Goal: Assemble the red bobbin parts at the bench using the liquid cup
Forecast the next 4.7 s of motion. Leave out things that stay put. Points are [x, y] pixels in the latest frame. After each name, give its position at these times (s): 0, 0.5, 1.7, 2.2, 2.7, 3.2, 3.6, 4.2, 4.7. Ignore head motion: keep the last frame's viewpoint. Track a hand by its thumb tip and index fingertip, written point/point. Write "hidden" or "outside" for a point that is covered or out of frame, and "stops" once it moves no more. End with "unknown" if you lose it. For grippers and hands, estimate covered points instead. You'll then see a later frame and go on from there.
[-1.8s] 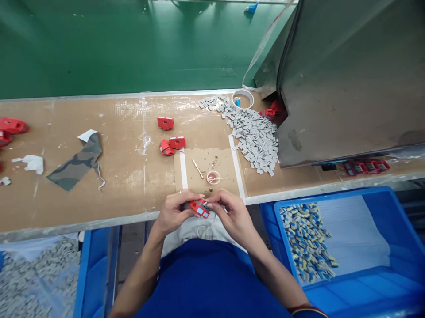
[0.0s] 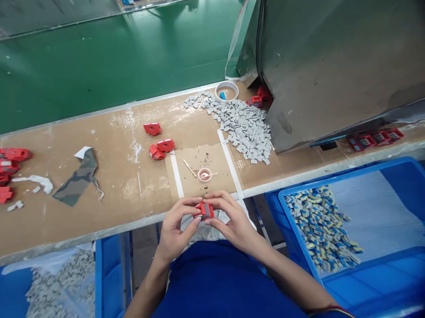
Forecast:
red plastic bobbin part: [205, 211] [203, 218] [231, 219] [347, 142] hidden hidden hidden hidden hidden
red plastic bobbin part: [157, 153] [157, 153] [157, 153] [157, 153] [152, 173] [165, 192] [178, 192] [185, 193] [193, 197]
thin applicator stick: [211, 175] [211, 175] [211, 175] [211, 175] [211, 175] [208, 176] [208, 172] [209, 182] [194, 193]
left hand: [200, 219]/[203, 213] [197, 224]/[198, 229] [227, 224]/[239, 215] [165, 162]/[158, 137] [152, 172]/[152, 166] [159, 184]/[173, 182] [175, 191]/[182, 176] [192, 196]/[189, 181] [197, 199]/[196, 190]
right hand: [204, 218]/[201, 205] [203, 226]/[199, 215] [235, 223]/[241, 227] [354, 147]/[350, 149] [353, 160]/[349, 158] [213, 177]/[209, 172] [211, 171]/[209, 174] [219, 179]/[222, 183] [203, 192]/[203, 198]

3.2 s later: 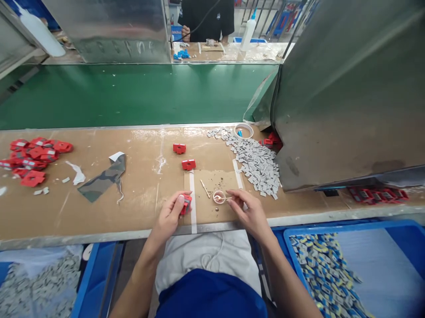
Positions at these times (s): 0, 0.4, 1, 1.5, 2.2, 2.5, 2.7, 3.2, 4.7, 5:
red plastic bobbin part: [185, 204] [195, 207] [200, 209] [206, 215] [203, 213] [202, 214] [202, 214] [201, 215] [207, 222] [207, 225]
thin applicator stick: [224, 198] [225, 194] [227, 203] [213, 211] [225, 198] stops
small gray plastic insert: hidden hidden hidden hidden hidden hidden hidden hidden [234, 221] [217, 220]
left hand: [185, 195]/[191, 196] [195, 205]/[199, 193] [207, 214]/[204, 199] [210, 218]/[210, 208] [208, 218]/[206, 208] [208, 217]/[206, 210] [207, 218]/[206, 210] [207, 219]/[206, 210] [209, 226]/[213, 206] [210, 229]/[212, 210]
right hand: [228, 199]/[224, 194] [228, 194]/[225, 196] [236, 202]/[238, 206] [220, 211]/[221, 216] [234, 190]/[232, 181] [240, 171]/[235, 172] [246, 170]/[239, 168] [241, 165]/[241, 168] [234, 220]/[227, 219] [218, 220]/[211, 213]

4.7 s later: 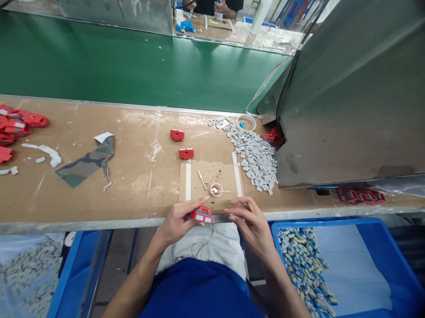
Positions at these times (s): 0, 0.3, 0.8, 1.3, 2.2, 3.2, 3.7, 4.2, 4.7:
red plastic bobbin part: [202, 215] [202, 217] [203, 219] [204, 220] [211, 221] [215, 221] [227, 226] [355, 209] hidden
red plastic bobbin part: [186, 154] [186, 154] [186, 154] [186, 154] [186, 154] [186, 154] [186, 154] [182, 149] [162, 190]
small gray plastic insert: [230, 215] [213, 213] [208, 215] [209, 219] [214, 221] [215, 225] [227, 227] hidden hidden
left hand: [204, 218]/[209, 199] [204, 221]/[208, 203] [206, 224]/[206, 213] [207, 225]/[210, 216] [206, 234]/[208, 221] [209, 229]/[212, 211] [227, 234]/[238, 227] [185, 149]/[180, 148] [173, 194]/[160, 183]
right hand: [230, 213]/[223, 212] [214, 213]/[207, 206] [210, 214]/[214, 226] [211, 218]/[210, 225] [210, 231]/[207, 212] [218, 229]/[217, 214] [234, 230]/[233, 239] [364, 213]/[353, 218] [348, 191]/[342, 194]

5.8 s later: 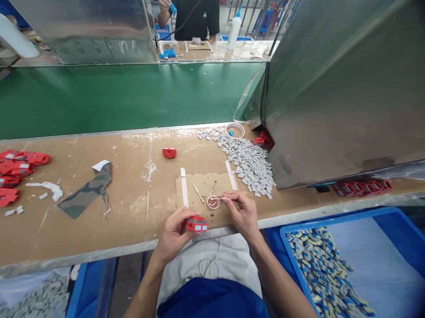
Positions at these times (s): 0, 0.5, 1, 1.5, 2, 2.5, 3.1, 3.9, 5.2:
red plastic bobbin part: [197, 224] [201, 222] [201, 222] [199, 222] [200, 222] [199, 229] [197, 234] [199, 233] [210, 229]
thin applicator stick: [217, 198] [210, 215] [208, 218] [215, 203] [220, 204] stops
small gray plastic insert: hidden hidden hidden hidden hidden [242, 200] [203, 226] [203, 230] [214, 229]
left hand: [200, 228]/[201, 217] [202, 225]/[202, 218] [203, 225]/[203, 220] [202, 224]/[202, 220] [201, 225]/[202, 221] [196, 229]/[203, 212] [199, 236]/[204, 221] [199, 231]/[207, 223] [206, 244]/[207, 232]
right hand: [224, 197]/[223, 201] [217, 216]/[218, 221] [211, 220]/[210, 225] [220, 205]/[218, 208] [240, 175]/[239, 179] [248, 202]/[238, 202] [204, 226]/[205, 228] [207, 230]/[208, 243] [210, 238]/[208, 226]

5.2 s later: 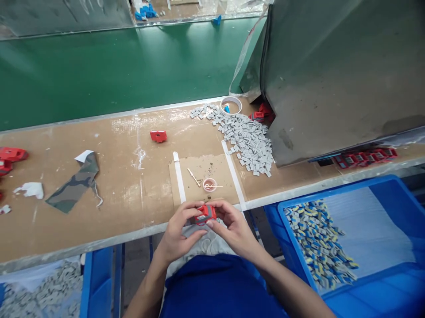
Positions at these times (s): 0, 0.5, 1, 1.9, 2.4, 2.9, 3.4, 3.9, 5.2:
red plastic bobbin part: [206, 213] [204, 211] [199, 213] [200, 223] [332, 196] hidden hidden hidden hidden
red plastic bobbin part: [158, 136] [158, 136] [158, 136] [158, 136] [165, 153] [172, 172] [181, 195] [192, 204] [193, 206]
thin applicator stick: [216, 187] [216, 187] [216, 187] [216, 187] [216, 187] [216, 187] [216, 187] [213, 181] [198, 203]
left hand: [203, 227]/[203, 216] [199, 217]/[198, 216] [194, 221]/[195, 213] [203, 233]/[209, 218] [169, 134]/[168, 130] unknown
right hand: [206, 222]/[204, 210] [203, 219]/[200, 208] [198, 219]/[199, 208] [206, 220]/[208, 227] [341, 201]/[328, 204] unknown

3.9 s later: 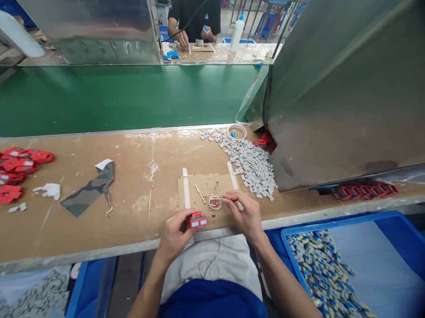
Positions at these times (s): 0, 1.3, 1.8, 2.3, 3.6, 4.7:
red plastic bobbin part: [197, 220] [198, 222] [198, 222] [197, 222] [199, 229] [199, 233]
thin applicator stick: [220, 199] [205, 218] [220, 205] stops
small gray plastic insert: hidden hidden hidden hidden [234, 212] [205, 228]
left hand: [198, 224]/[199, 216] [200, 224]/[200, 220] [198, 223]/[199, 219] [199, 224]/[199, 219] [199, 230]/[204, 213] [203, 233]/[206, 225]
right hand: [225, 199]/[222, 203] [212, 218]/[211, 224] [228, 196]/[225, 191] [239, 173]/[235, 172] [233, 212]/[230, 215] [208, 226]/[206, 230]

